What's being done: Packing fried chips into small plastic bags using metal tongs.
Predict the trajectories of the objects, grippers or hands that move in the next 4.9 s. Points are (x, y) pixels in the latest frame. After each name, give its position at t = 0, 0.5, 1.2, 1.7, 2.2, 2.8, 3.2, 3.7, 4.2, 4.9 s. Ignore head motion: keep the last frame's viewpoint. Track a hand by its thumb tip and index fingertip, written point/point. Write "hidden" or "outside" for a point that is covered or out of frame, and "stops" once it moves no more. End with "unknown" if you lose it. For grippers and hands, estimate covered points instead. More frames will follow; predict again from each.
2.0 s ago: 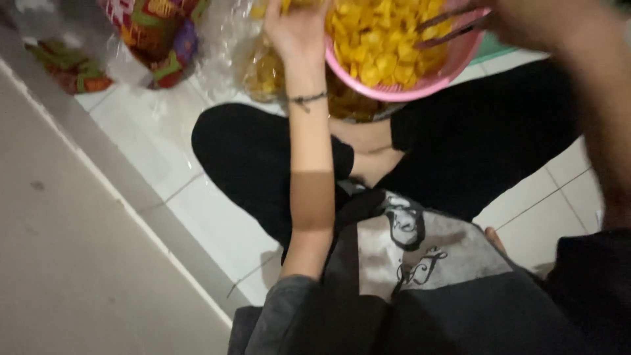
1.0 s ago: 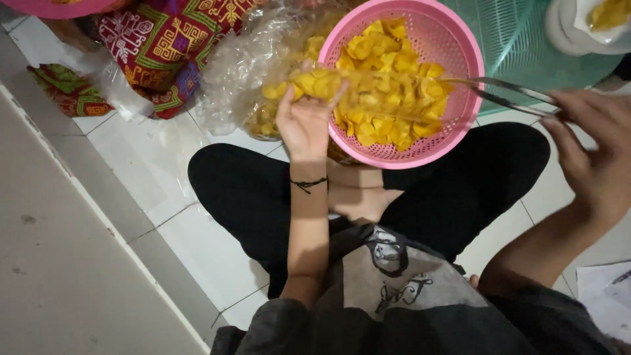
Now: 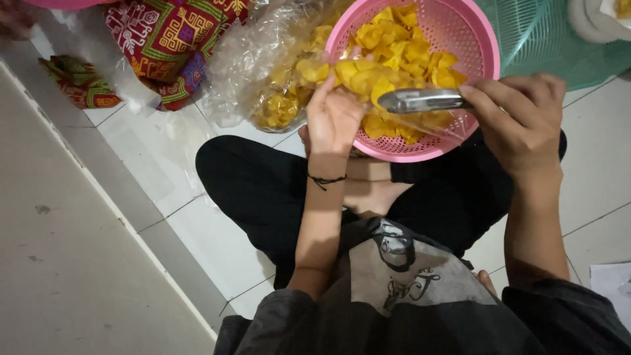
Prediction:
metal tongs: (434, 100) (510, 84) (454, 111) (453, 104) (552, 111) (453, 95) (431, 92) (434, 90) (453, 99) (442, 89)
small clear plastic bag of chips: (370, 84) (364, 69) (360, 73) (358, 79) (368, 77) (367, 76) (365, 78) (371, 76) stops
yellow fried chip: hidden hidden hidden hidden (488, 98) (389, 84) (374, 89) hidden hidden hidden
left hand: (332, 78)/(341, 80) (304, 70)/(312, 60) (299, 71)/(316, 57) (295, 78)/(299, 90) (305, 73)/(311, 80) (329, 71)/(344, 53) (322, 71)/(340, 48) (326, 72)/(344, 55) (323, 75)/(335, 51) (329, 78)/(343, 55)
right hand: (467, 94)/(466, 83) (546, 115)/(560, 74) (482, 120)/(474, 91) (484, 117)/(475, 91) (592, 128)/(613, 111) (490, 87)/(492, 88) (480, 87)/(465, 84) (473, 92)/(467, 82) (505, 101)/(496, 93) (486, 90)/(481, 82)

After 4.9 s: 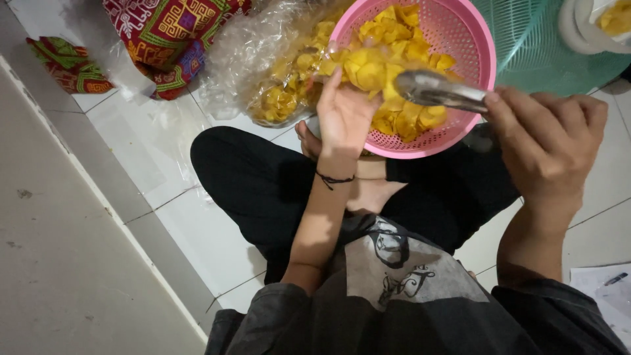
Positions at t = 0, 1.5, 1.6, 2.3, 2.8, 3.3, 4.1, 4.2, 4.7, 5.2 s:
metal tongs: (452, 94) (573, 78) (487, 105) (424, 99) (429, 96) (571, 107) (470, 87) (469, 86) (460, 86) (467, 89)
small clear plastic bag of chips: (380, 76) (362, 48) (367, 50) (373, 52) (371, 53) (379, 61) (401, 77) (398, 76) (396, 74) (393, 76)
yellow fried chip: hidden hidden hidden hidden hidden (510, 70) (412, 76) (410, 76) (401, 76) (404, 79)
left hand: (339, 75)/(353, 53) (308, 65)/(322, 45) (310, 64)/(323, 42) (319, 65)/(335, 46) (317, 67)/(331, 49) (325, 74)/(336, 63) (358, 80)/(361, 75) (359, 81)/(357, 81) (360, 84)/(356, 82) (354, 85)/(347, 83)
right hand: (494, 97)/(491, 89) (555, 130)/(579, 99) (506, 125)/(511, 97) (441, 108)/(436, 87) (452, 110)/(448, 86) (589, 131)/(620, 118) (517, 85)/(514, 85) (512, 88)/(510, 83) (503, 91)/(499, 85) (509, 93)/(512, 92)

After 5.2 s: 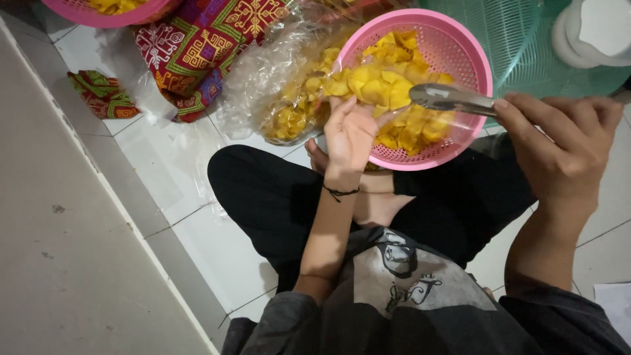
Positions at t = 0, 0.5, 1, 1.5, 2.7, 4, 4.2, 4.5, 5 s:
metal tongs: (461, 101) (460, 99) (490, 107) (436, 107) (562, 121) (535, 115) (522, 112) (507, 105) (469, 100)
small clear plastic bag of chips: (389, 92) (383, 89) (375, 75) (380, 73) (368, 84) (378, 91) (382, 92) (383, 92) (392, 92)
yellow fried chip: hidden hidden hidden hidden (495, 95) (465, 106) (455, 103) (433, 95) (400, 93)
left hand: (353, 102)/(347, 99) (347, 99)/(351, 96) (331, 87)/(335, 78) (335, 86)/(334, 86) (322, 95)/(327, 85) (338, 98)/(332, 89) (345, 97)/(323, 67) (340, 97)/(342, 93) (353, 97)/(362, 86)
right hand: (503, 102)/(505, 102) (504, 101)/(506, 96) (514, 132)/(522, 102) (460, 114)/(449, 95) (588, 142)/(606, 128) (583, 129)/(569, 122) (574, 129)/(556, 107) (553, 122)/(550, 105) (509, 118)/(511, 97)

